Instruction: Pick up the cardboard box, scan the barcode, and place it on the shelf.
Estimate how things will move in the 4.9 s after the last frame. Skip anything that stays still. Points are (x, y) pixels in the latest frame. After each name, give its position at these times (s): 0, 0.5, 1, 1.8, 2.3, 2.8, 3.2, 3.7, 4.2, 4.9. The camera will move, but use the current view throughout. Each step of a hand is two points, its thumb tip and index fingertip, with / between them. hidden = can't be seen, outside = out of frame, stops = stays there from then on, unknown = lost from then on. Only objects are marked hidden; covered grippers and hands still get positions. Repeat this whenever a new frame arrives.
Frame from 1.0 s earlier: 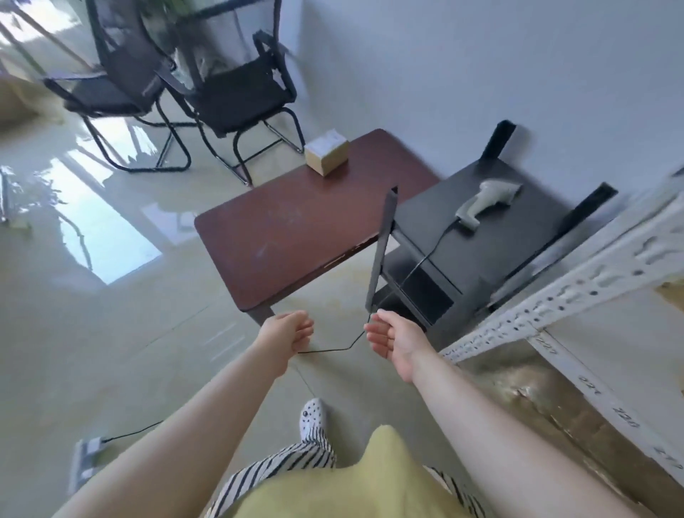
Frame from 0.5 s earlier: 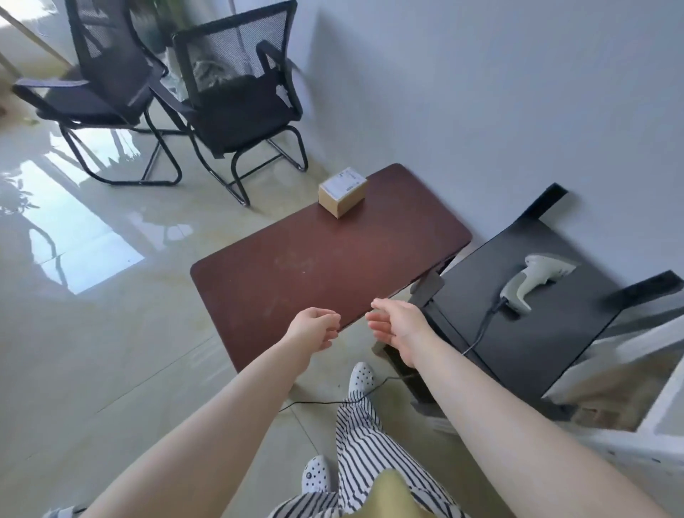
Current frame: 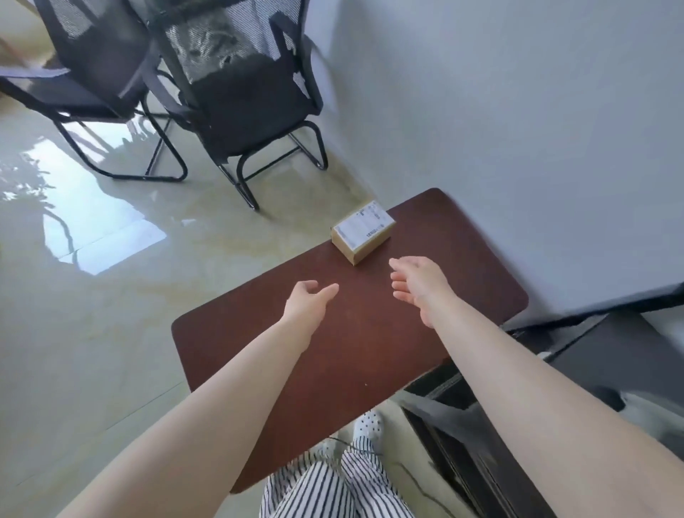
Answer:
small cardboard box with shipping label: (362, 232) (362, 232) (367, 239) (541, 284) outside (650, 385) (581, 362) (598, 349) (566, 297) (541, 293)
gray corded barcode scanner: (652, 417) (652, 417) (652, 417) (652, 417) (652, 417) (652, 417) (642, 424) outside outside outside
left hand: (335, 283)/(316, 283) (347, 233)/(321, 225) (352, 245)/(336, 238) (534, 286)/(520, 293) outside outside/(606, 370) (608, 385)/(546, 355) (604, 366)/(589, 347) (591, 315)/(541, 267) (550, 317)/(515, 303)
right hand: (391, 262)/(396, 261) (392, 222)/(401, 216) (395, 228)/(394, 233) (634, 232)/(572, 253) outside outside (616, 417)/(647, 447) outside outside outside

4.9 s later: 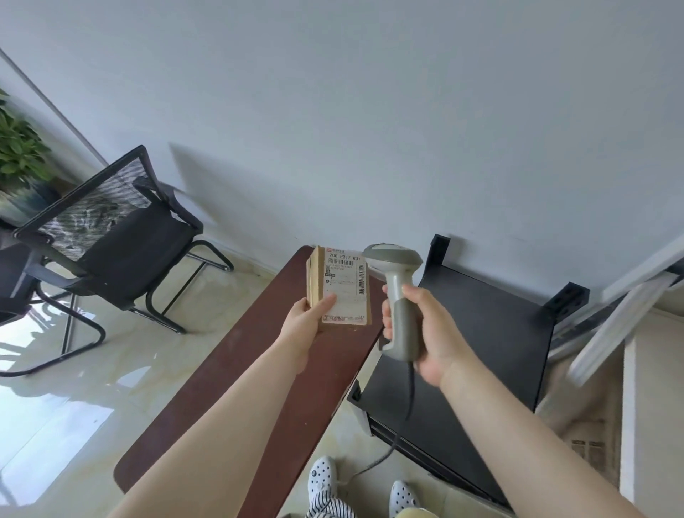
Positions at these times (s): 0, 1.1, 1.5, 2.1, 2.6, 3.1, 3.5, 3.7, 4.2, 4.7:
small cardboard box with shipping label: (340, 286) (357, 304) (381, 314) (394, 321) (404, 369) outside outside outside outside outside
gray corded barcode scanner: (399, 296) (464, 349) (464, 346) (465, 347) (470, 362) (470, 362) (470, 362) (470, 362) (470, 362) hidden
left hand: (336, 298)/(330, 300) (354, 315)/(346, 315) (375, 327)/(372, 325) (391, 336)/(377, 332) (408, 393)/(386, 373) outside outside outside outside outside
right hand: (394, 289)/(378, 297) (451, 337)/(461, 352) (458, 339)/(471, 354) (461, 343)/(471, 359) (419, 382)/(409, 376) outside outside outside outside outside

